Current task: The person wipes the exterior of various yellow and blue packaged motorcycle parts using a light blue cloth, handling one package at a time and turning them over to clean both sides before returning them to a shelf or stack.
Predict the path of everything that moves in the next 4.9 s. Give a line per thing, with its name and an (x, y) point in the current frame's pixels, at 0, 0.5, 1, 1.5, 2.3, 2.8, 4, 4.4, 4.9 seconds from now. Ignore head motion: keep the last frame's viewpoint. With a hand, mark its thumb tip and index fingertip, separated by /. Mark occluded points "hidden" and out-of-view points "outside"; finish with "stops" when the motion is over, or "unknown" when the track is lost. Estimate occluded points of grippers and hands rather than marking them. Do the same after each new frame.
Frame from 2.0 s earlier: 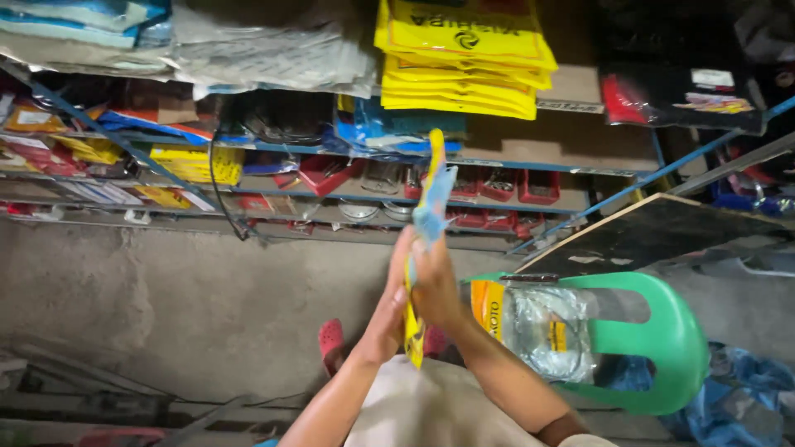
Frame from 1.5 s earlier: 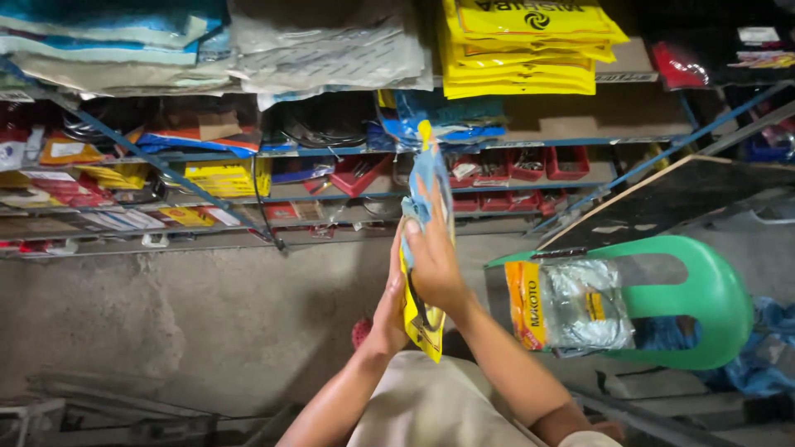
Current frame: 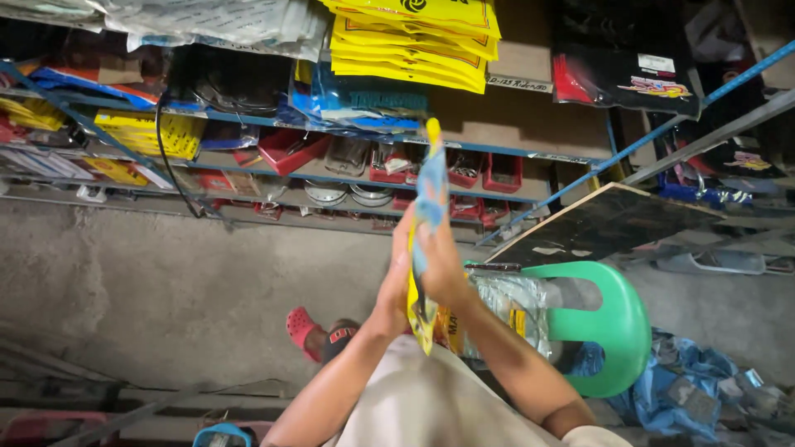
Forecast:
yellow and blue Mishiba parts package: (425, 238) (384, 220) (302, 215) (216, 210) (320, 223) (395, 234) (276, 208) (251, 218) (290, 230)
light blue cloth: (430, 199) (364, 233) (275, 223) (208, 222) (363, 187) (419, 201) (289, 203) (278, 175) (288, 181)
left hand: (404, 250)/(408, 205) (349, 252)/(357, 217) (258, 230)/(283, 196) (187, 212)/(215, 176) (295, 236)/(331, 223) (397, 269)/(399, 223) (253, 233)/(269, 178) (211, 249)/(259, 198) (257, 234)/(287, 198)
right hand: (415, 228)/(426, 191) (356, 275)/(357, 222) (263, 268)/(271, 219) (185, 263)/(203, 209) (347, 218)/(350, 195) (406, 228)/(391, 221) (272, 234)/(291, 199) (251, 213)/(267, 173) (255, 226)/(279, 173)

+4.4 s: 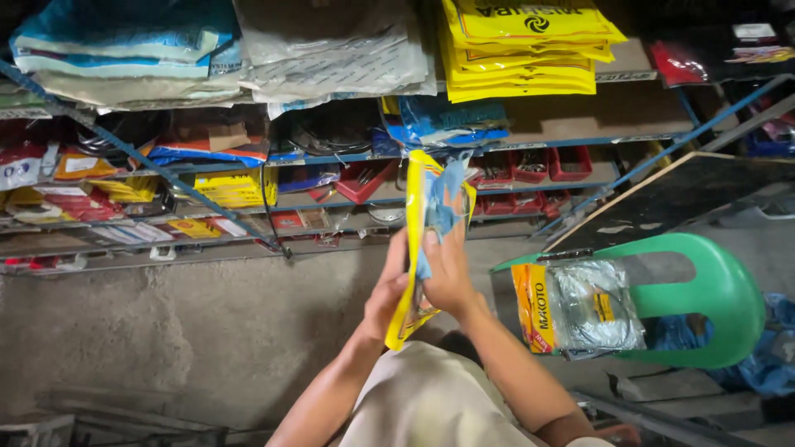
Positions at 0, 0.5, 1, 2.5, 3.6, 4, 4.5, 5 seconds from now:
yellow and blue Mishiba parts package: (427, 246) (465, 251) (551, 245) (423, 227) (510, 227) (606, 228) (593, 216) (500, 197)
light blue cloth: (442, 201) (469, 204) (546, 214) (415, 227) (506, 200) (572, 178) (589, 169) (492, 175)
left hand: (408, 281)/(420, 226) (442, 260)/(450, 221) (556, 240)/(550, 218) (383, 240)/(399, 202) (491, 229)/(489, 193) (600, 244)/(582, 193) (581, 252)/(573, 211) (477, 222)/(498, 205)
right hand: (425, 241)/(428, 201) (448, 251)/(454, 198) (546, 256)/(538, 213) (403, 260)/(393, 247) (496, 233)/(489, 202) (559, 214)/(542, 210) (576, 194)/(567, 199) (469, 225)/(468, 215)

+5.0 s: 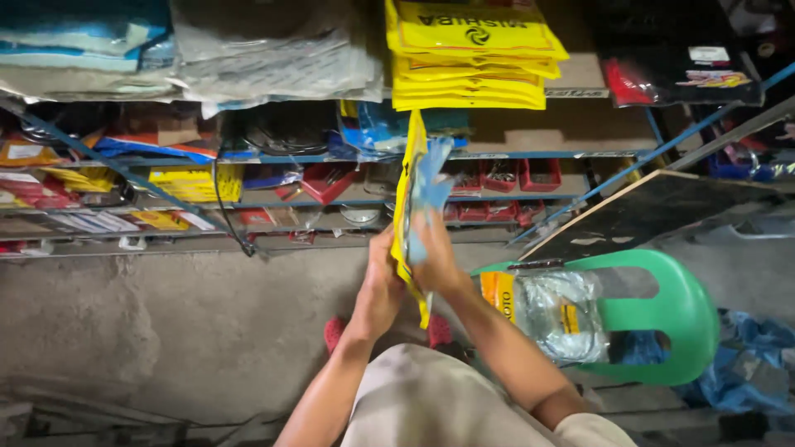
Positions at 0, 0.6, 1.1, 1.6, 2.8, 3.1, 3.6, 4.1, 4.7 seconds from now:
yellow and blue Mishiba parts package: (412, 220) (363, 233) (403, 240) (494, 231) (420, 232) (380, 217) (381, 217) (451, 219) (503, 244)
light blue cloth: (431, 189) (384, 201) (440, 188) (480, 205) (428, 184) (369, 240) (360, 253) (431, 227) (497, 206)
left hand: (385, 245)/(413, 226) (341, 271)/(351, 225) (353, 270)/(383, 222) (473, 255)/(457, 213) (368, 260)/(395, 207) (352, 245)/(365, 237) (366, 251)/(350, 238) (399, 236)/(429, 226) (454, 236)/(478, 216)
right hand: (405, 239)/(406, 228) (363, 238)/(360, 219) (409, 218)/(417, 199) (474, 260)/(477, 213) (401, 226)/(418, 186) (366, 272)/(368, 222) (347, 296)/(344, 246) (435, 280)/(433, 229) (498, 251)/(512, 198)

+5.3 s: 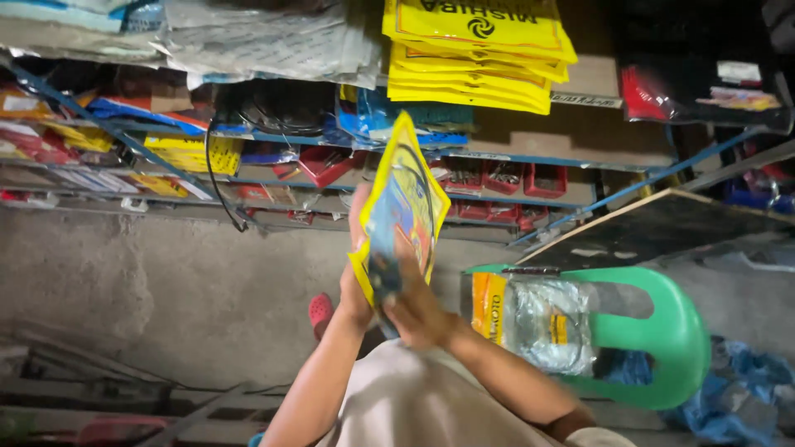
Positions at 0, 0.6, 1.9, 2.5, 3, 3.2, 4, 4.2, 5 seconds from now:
yellow and blue Mishiba parts package: (401, 217) (310, 194) (463, 251) (426, 242) (343, 231) (269, 237) (322, 219) (380, 216) (404, 207)
light blue cloth: (384, 255) (277, 221) (468, 175) (462, 162) (295, 180) (232, 204) (401, 160) (406, 207) (405, 205)
left hand: (358, 242)/(358, 189) (250, 202)/(295, 181) (420, 253)/(431, 217) (383, 260)/(400, 233) (279, 235)/(317, 211) (225, 239)/(249, 196) (306, 278)/(304, 228) (393, 279)/(384, 210) (380, 277)/(354, 233)
right hand: (390, 297)/(386, 249) (264, 272)/(267, 217) (462, 233)/(460, 183) (451, 213)/(449, 166) (297, 219)/(304, 165) (233, 240)/(242, 186) (389, 183)/(403, 151) (403, 203)/(403, 170) (483, 238)/(470, 226)

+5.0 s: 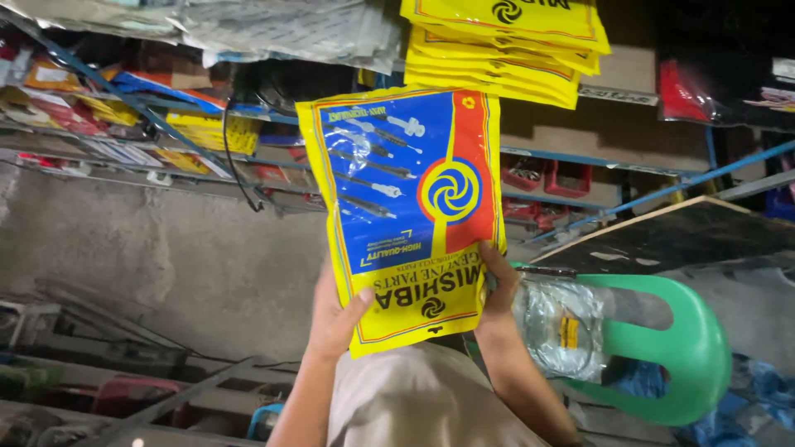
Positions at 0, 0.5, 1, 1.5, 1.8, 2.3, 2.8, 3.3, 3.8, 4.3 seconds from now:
yellow and blue Mishiba parts package: (405, 214) (270, 178) (234, 166) (315, 163) (386, 199) (399, 252) (303, 235) (273, 193) (279, 207) (343, 210)
light blue cloth: (403, 215) (404, 214) (292, 211) (293, 262) (361, 234) (359, 229) (280, 168) (206, 203) (197, 234) (293, 250)
left hand: (372, 288)/(349, 240) (263, 280)/(264, 261) (199, 241)/(243, 246) (257, 234)/(307, 230) (330, 255)/(375, 260) (341, 269)/(381, 275) (244, 252)/(273, 223) (208, 235)/(230, 211) (205, 205)/(248, 209) (267, 210)/(319, 198)
right hand: (487, 248)/(474, 233) (380, 228)/(390, 195) (282, 235)/(291, 189) (279, 310)/(272, 264) (350, 273)/(351, 214) (366, 278)/(361, 218) (275, 205)/(280, 146) (202, 248)/(187, 197) (191, 286)/(176, 242) (289, 302)/(272, 262)

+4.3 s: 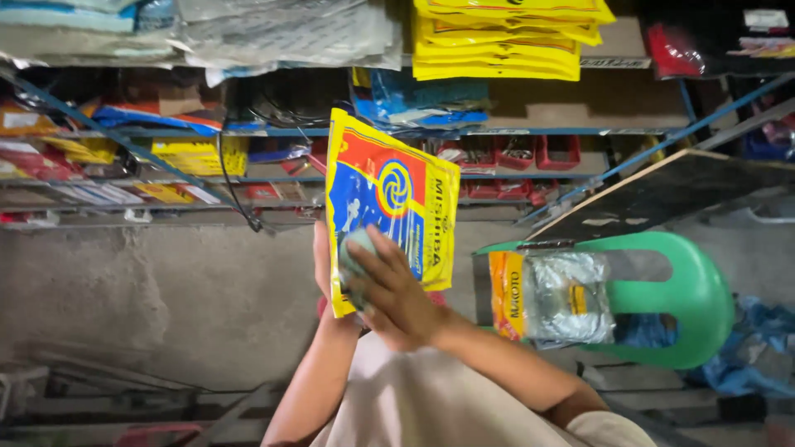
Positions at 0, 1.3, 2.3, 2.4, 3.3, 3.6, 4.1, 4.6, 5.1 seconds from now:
yellow and blue Mishiba parts package: (390, 214) (322, 214) (347, 237) (379, 242) (435, 256) (377, 251) (277, 221) (323, 220) (431, 226)
light blue cloth: (358, 258) (300, 225) (313, 203) (360, 177) (433, 229) (354, 231) (252, 250) (278, 219) (406, 192)
left hand: (316, 226)/(364, 206) (281, 273)/(273, 200) (308, 302)/(313, 215) (342, 311)/(352, 241) (377, 271)/(397, 240) (307, 262)/(337, 251) (212, 235)/(237, 195) (273, 242)/(272, 202) (397, 238)/(381, 197)
right hand: (363, 311)/(341, 274) (304, 282)/(281, 237) (317, 240)/(313, 191) (365, 223)/(366, 173) (431, 273)/(416, 221) (356, 256)/(342, 224) (253, 285)/(258, 280) (267, 250)/(283, 227) (395, 223)/(405, 182)

